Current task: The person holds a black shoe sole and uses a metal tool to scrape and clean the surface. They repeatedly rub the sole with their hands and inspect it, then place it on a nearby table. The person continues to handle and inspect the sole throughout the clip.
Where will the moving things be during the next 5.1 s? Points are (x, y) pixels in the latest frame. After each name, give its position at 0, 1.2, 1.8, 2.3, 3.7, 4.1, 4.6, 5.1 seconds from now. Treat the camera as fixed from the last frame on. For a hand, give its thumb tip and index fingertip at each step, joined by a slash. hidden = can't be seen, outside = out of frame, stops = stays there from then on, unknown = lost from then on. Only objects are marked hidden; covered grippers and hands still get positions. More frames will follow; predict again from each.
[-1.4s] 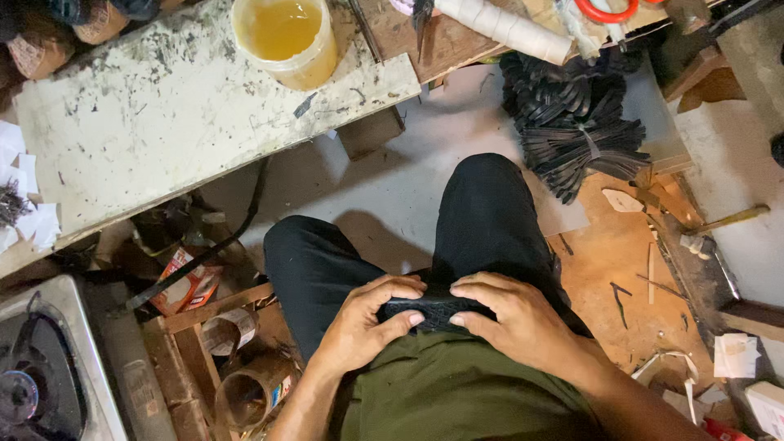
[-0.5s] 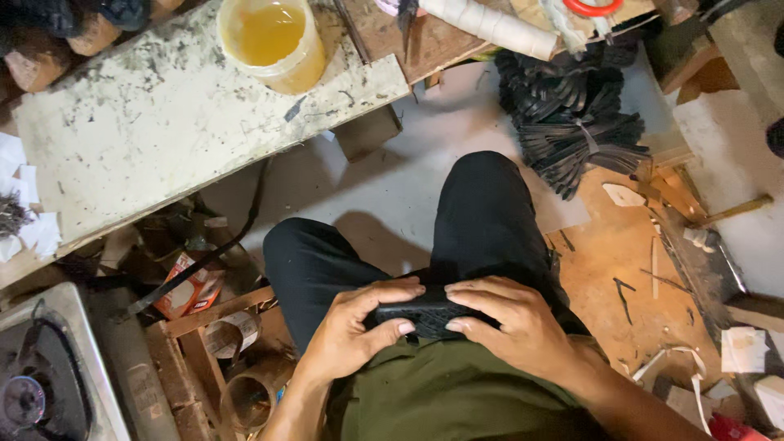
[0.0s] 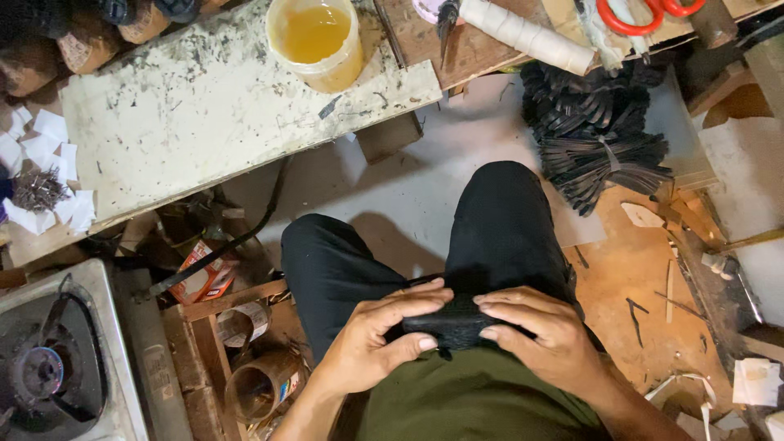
black mesh flat shoe with metal buckle: (456, 325) (460, 291) (416, 324) (417, 325) (425, 321) (416, 317) (392, 311) (397, 320)
thin metal tool: (390, 33) (390, 33) (390, 33) (390, 33) (390, 33) (390, 33) (390, 33) (405, 25)
left hand: (433, 345)/(440, 309) (427, 304)/(408, 251) (439, 302)/(429, 237) (429, 278)/(432, 237) (436, 275)/(433, 235) (423, 279)/(419, 235) (357, 265)/(341, 229) (364, 283)/(344, 246)
right hand: (487, 333)/(486, 307) (493, 299)/(497, 279) (464, 278)/(455, 270) (461, 278)/(453, 273) (470, 274)/(457, 269) (465, 261)/(451, 261) (475, 147)/(471, 132) (408, 50)/(405, 42)

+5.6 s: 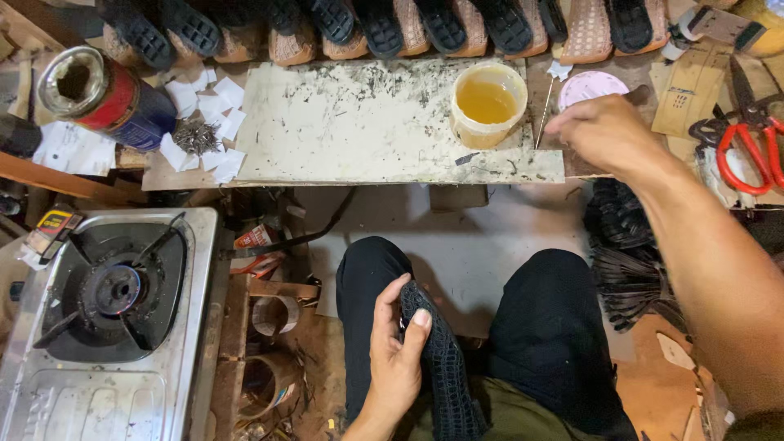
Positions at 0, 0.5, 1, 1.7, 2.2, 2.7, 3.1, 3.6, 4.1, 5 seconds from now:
black mesh flat shoe with metal buckle: (443, 365) (447, 363) (442, 360) (444, 358) (453, 364) (457, 366) (460, 369) (459, 368) (456, 368) (444, 368)
thin metal tool: (544, 113) (565, 98) (520, 92) (527, 99) (494, 287) (491, 334) (490, 343) (501, 341) (521, 292) (522, 90)
left hand: (425, 314)/(411, 281) (425, 313)/(414, 280) (417, 312)/(406, 280) (412, 312)/(397, 276) (429, 316)/(411, 281) (436, 320)/(419, 285) (440, 324)/(421, 288) (444, 324)/(426, 288) (445, 331)/(424, 288) (408, 316)/(392, 285)
right hand: (562, 129)/(547, 125) (570, 83)/(562, 73) (509, 83)/(518, 82) (537, 90)/(538, 87) (518, 291)/(506, 286) (498, 344)/(496, 331) (484, 350)/(487, 330) (503, 350)/(501, 333) (536, 298)/(521, 289) (514, 89)/(512, 91)

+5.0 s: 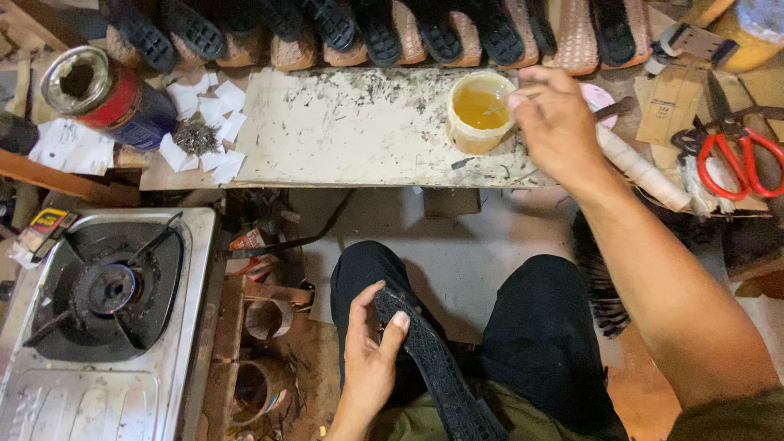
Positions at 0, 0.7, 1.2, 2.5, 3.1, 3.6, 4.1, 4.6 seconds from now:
black mesh flat shoe with metal buckle: (439, 370) (454, 370) (456, 372) (457, 369) (423, 338) (453, 352) (454, 362) (457, 350)
thin metal tool: (514, 98) (482, 321) (478, 342) (483, 347) (556, 341) (513, 326) (501, 335) (520, 312)
left hand: (403, 318)/(387, 287) (420, 317)/(402, 285) (427, 318)/(408, 285) (439, 331)/(415, 292) (441, 340)/(409, 304) (458, 357)/(440, 332) (465, 383)/(438, 324) (402, 371)/(414, 306)
right hand: (507, 97)/(505, 100) (494, 328)/(480, 315) (481, 352)/(477, 330) (482, 362)/(480, 336) (571, 370)/(560, 339) (477, 366)/(484, 327) (489, 363)/(492, 347) (510, 363)/(504, 335)

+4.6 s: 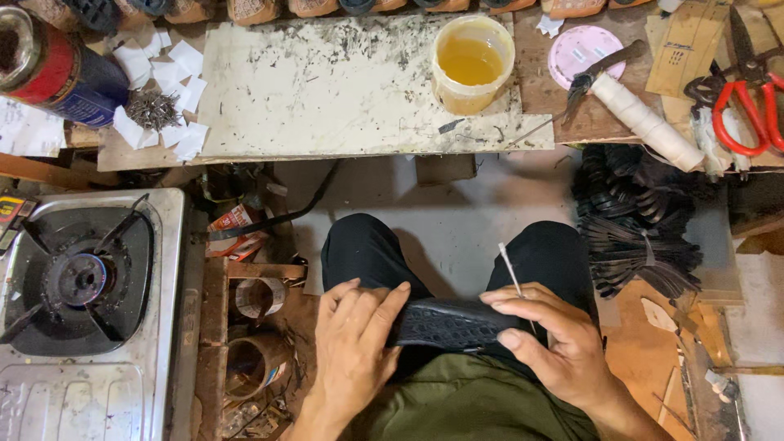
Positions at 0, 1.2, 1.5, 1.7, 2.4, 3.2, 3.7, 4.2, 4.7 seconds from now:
black mesh flat shoe with metal buckle: (451, 326) (441, 329) (442, 327) (445, 325) (452, 348) (442, 380) (444, 350) (453, 314) (444, 349)
thin metal tool: (516, 284) (503, 294) (543, 290) (543, 288) (509, 295) (450, 345) (459, 309) (480, 281) (475, 278)
left hand: (396, 348)/(404, 284) (402, 346)/(393, 282) (370, 319)/(329, 271) (374, 321)/(348, 275) (407, 352)/(407, 320) (438, 382)/(440, 362) (419, 327)/(426, 308) (403, 309)/(397, 313) (425, 297)/(432, 289)
right hand: (505, 336)/(499, 308) (483, 345)/(491, 317) (515, 338)/(521, 310) (518, 337)/(524, 312) (510, 343)/(503, 321) (455, 390)/(456, 366) (468, 372)/(460, 324) (462, 335)/(471, 298) (465, 311)/(460, 295)

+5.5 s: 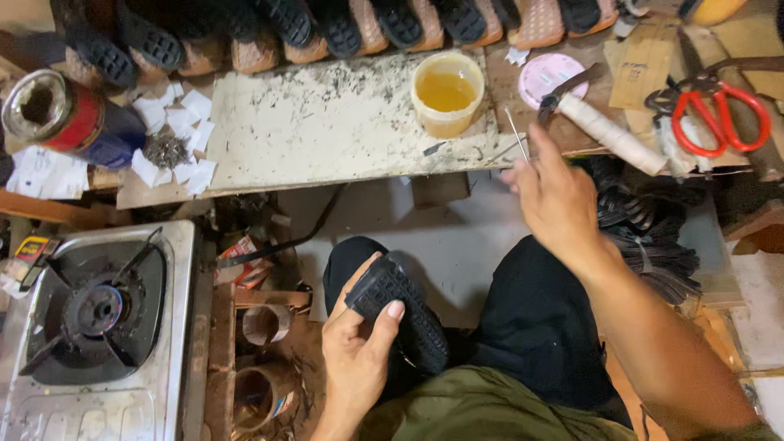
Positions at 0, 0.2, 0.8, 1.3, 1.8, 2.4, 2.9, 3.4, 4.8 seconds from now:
black mesh flat shoe with metal buckle: (404, 312) (405, 321) (447, 305) (423, 299) (423, 301) (418, 302) (415, 299) (411, 292) hidden
thin metal tool: (519, 138) (520, 100) (519, 109) (517, 118) (517, 118) (517, 118) (517, 118) hidden hidden
left hand: (395, 307)/(396, 286) (398, 312)/(397, 290) (428, 345)/(429, 315) (411, 324)/(429, 302) (414, 329)/(428, 307) (415, 329)/(429, 315) (419, 330)/(428, 311) (422, 337)/(415, 333) unknown
right hand: (519, 164)/(533, 124) (516, 114)/(534, 69) (440, 346)/(432, 278) (452, 402)/(451, 364) (460, 401)/(460, 359) (462, 400)/(462, 354) (462, 391)/(462, 341) (456, 383)/(455, 341) outside

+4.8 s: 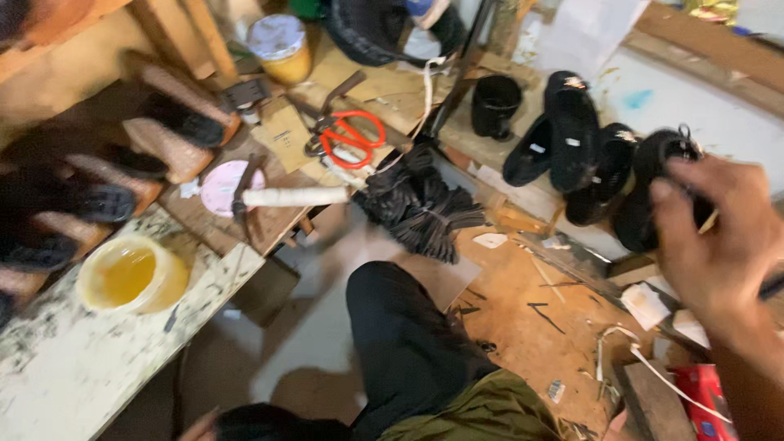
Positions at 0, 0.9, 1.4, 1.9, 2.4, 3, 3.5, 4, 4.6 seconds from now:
black mesh flat shoe with metal buckle: (653, 186) outside (385, 434) (380, 425) (387, 396) (373, 403) (358, 401) (374, 410) (382, 420)
right hand: (655, 201)/(664, 189) (414, 398)/(391, 385) (422, 382)/(404, 366) (421, 382)/(396, 358) (439, 345)/(418, 324) (423, 360)/(396, 320) (393, 398)/(364, 353) (402, 420)/(380, 388) (404, 420)/(388, 398)

